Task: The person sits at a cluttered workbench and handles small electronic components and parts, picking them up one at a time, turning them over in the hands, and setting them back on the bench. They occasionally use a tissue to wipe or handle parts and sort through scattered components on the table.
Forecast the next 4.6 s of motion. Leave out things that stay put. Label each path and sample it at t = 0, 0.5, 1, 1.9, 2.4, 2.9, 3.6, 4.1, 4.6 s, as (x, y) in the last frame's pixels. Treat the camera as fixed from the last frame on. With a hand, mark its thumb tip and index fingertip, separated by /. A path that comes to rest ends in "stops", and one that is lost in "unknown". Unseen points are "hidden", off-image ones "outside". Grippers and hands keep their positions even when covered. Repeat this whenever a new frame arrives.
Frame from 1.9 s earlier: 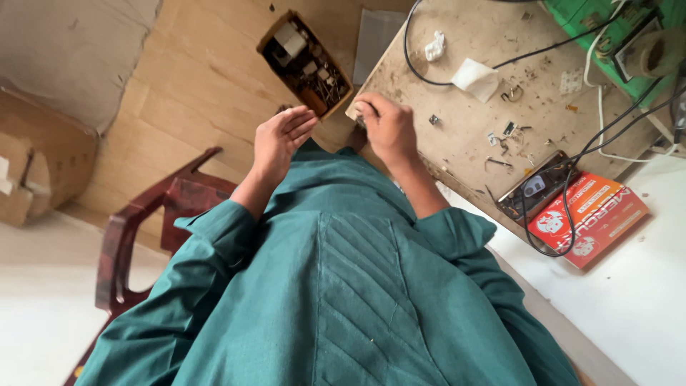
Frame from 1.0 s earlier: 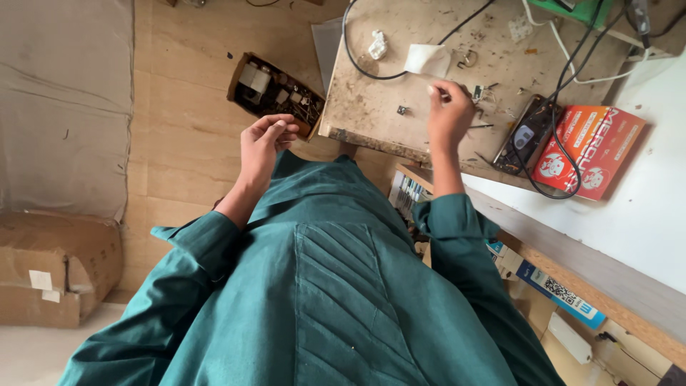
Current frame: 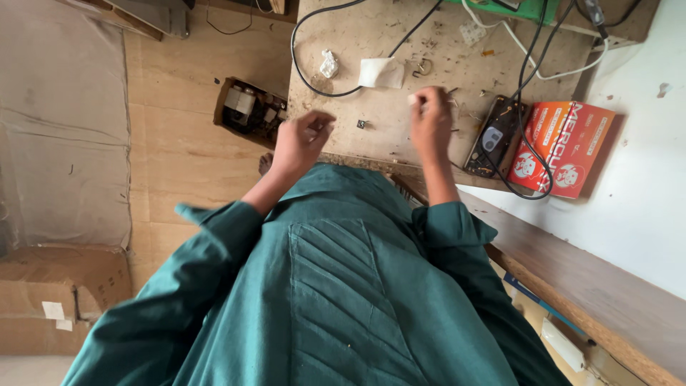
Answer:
white tissue sheet: (382, 73) (388, 73) (341, 64) stops
left hand: (331, 127)/(331, 119) (378, 64)/(375, 62) (322, 70)/(317, 41) (403, 61)/(401, 60) (403, 60)/(401, 62) (391, 60)/(390, 56) (384, 79)/(388, 80) (372, 89)/(380, 90) (361, 89)/(371, 93)
right hand: (413, 98)/(417, 97) (387, 111)/(389, 109) (407, 63)/(409, 59) (411, 59)/(411, 57) (425, 56)/(425, 53) (408, 53)/(407, 52) (389, 90)/(396, 84) (411, 78)/(414, 72) (401, 37)/(404, 34)

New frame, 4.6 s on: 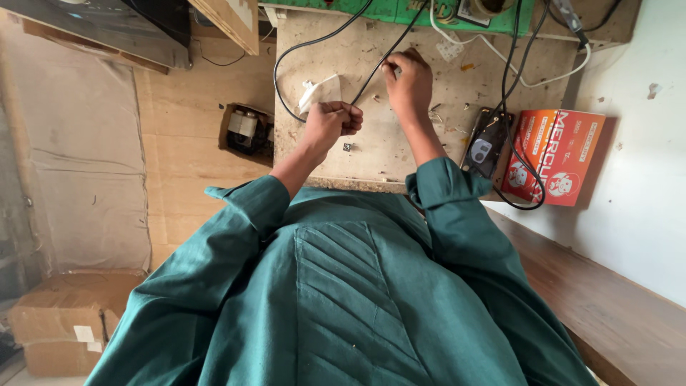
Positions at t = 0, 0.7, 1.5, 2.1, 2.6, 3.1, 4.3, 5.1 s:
small square metal component: (347, 147) (347, 147) (347, 147) (349, 146) (350, 146) (354, 145) (347, 145) (382, 144)
left hand: (349, 111)/(360, 113) (356, 119)/(366, 124) (325, 148)/(332, 149) (344, 141)/(345, 141) (341, 137)/(348, 129) (315, 143)/(320, 132) (299, 143)/(303, 135) (298, 147)/(300, 141)
right hand: (382, 59)/(385, 57) (369, 135)/(369, 126) (393, 81)/(396, 79) (392, 117)/(398, 114) (354, 145)/(353, 141) (352, 150)/(353, 142) (341, 147)/(343, 141) (374, 142)/(380, 136)

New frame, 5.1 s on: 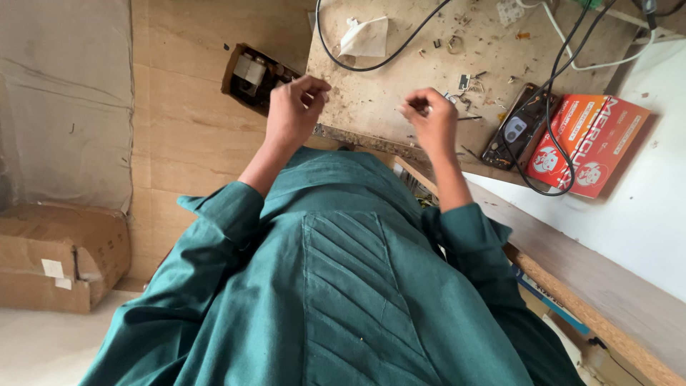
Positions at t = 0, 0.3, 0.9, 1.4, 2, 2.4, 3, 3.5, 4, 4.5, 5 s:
small square metal component: (407, 107) (393, 129) (392, 130) (397, 110) hidden hidden hidden (422, 93) (416, 115) (381, 128) (376, 129)
left hand: (323, 95)/(326, 88) (333, 105)/(336, 99) (354, 106)/(355, 99) (360, 101)/(355, 101) (365, 97)/(364, 91) (399, 108)/(392, 104) (384, 98)/(387, 93) (358, 99)/(358, 93) (350, 102)/(350, 95) (345, 102)/(345, 95) (340, 101)/(341, 95)
right hand: (399, 105)/(407, 98) (414, 118)/(414, 117) (386, 134)/(390, 126) (390, 114)/(392, 107) (395, 105)/(389, 102) (404, 88)/(402, 90) (411, 99)/(407, 100) (413, 92)/(413, 87) (407, 117)/(407, 105) (377, 130)/(374, 121) (373, 132)/(371, 123)

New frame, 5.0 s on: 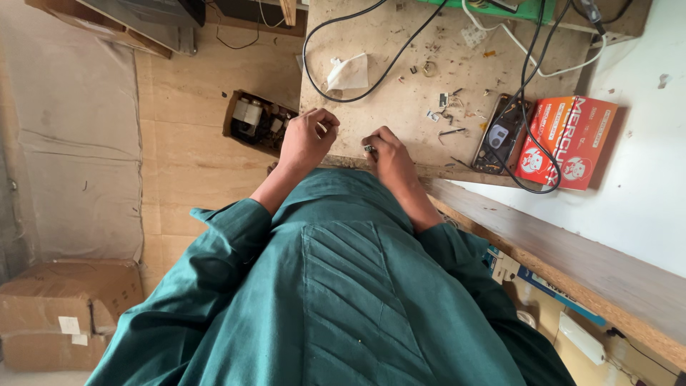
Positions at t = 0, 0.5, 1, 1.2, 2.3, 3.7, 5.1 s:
white tissue sheet: (348, 73) (351, 72) (373, 140) (369, 141) (371, 109) stops
small square metal component: (369, 148) (368, 126) stops
left hand: (334, 130)/(335, 124) (334, 78)/(334, 70) (368, 126)/(360, 137) (355, 122)/(349, 136) (355, 95)/(346, 89) (344, 132)/(345, 124) (344, 139)/(341, 139)
right hand: (369, 154)/(365, 146) (370, 133)/(372, 126) (383, 150)/(392, 121) (380, 144)/(373, 128) (386, 98)/(388, 92) (388, 139)/(390, 136) (450, 110)/(452, 107)

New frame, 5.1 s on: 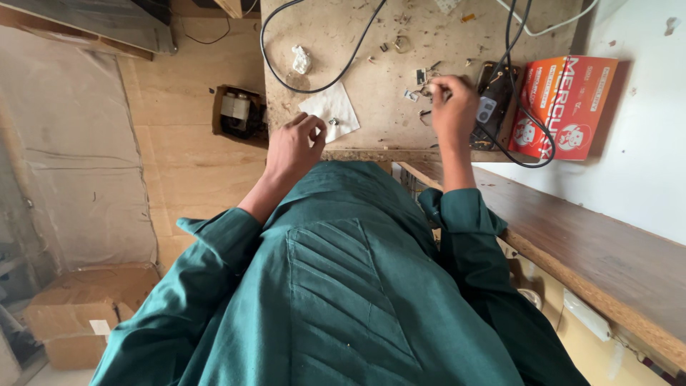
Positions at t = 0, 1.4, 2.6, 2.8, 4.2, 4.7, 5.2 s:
left hand: (323, 131)/(321, 131) (383, 99)/(386, 96) (392, 99)/(400, 94) (389, 98)/(398, 92) (375, 109)/(391, 96) (390, 94)/(404, 107) (368, 111)/(379, 120)
right hand: (436, 85)/(438, 82) (429, 87)/(431, 84) (442, 78)/(446, 75) (438, 81)/(440, 81) (435, 98)/(439, 87) (410, 114)/(411, 107) (398, 85)/(400, 79)

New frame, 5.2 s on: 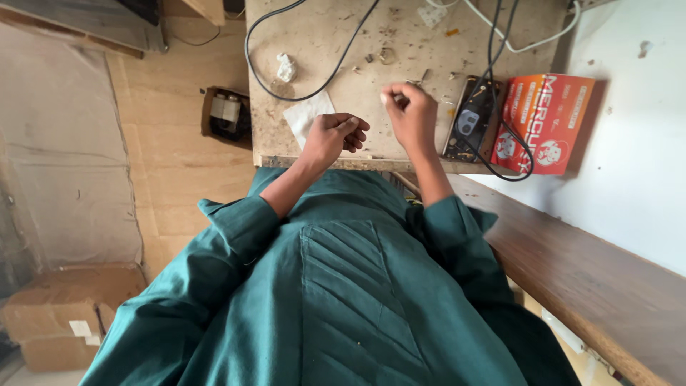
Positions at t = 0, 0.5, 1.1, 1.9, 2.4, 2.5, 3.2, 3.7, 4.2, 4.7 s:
left hand: (354, 120)/(365, 129) (333, 126)/(344, 132) (339, 122)/(347, 136) (338, 119)/(348, 133) (318, 116)/(312, 136) (318, 116)/(312, 136) (318, 125)/(318, 147) (314, 137)/(315, 158) (301, 148)/(303, 171) (312, 139)/(314, 163)
right hand: (384, 95)/(386, 89) (359, 74)/(365, 73) (394, 58)/(392, 47) (380, 88)/(379, 82) (368, 42)/(366, 36) (375, 41)/(372, 35) (371, 13)/outside unknown

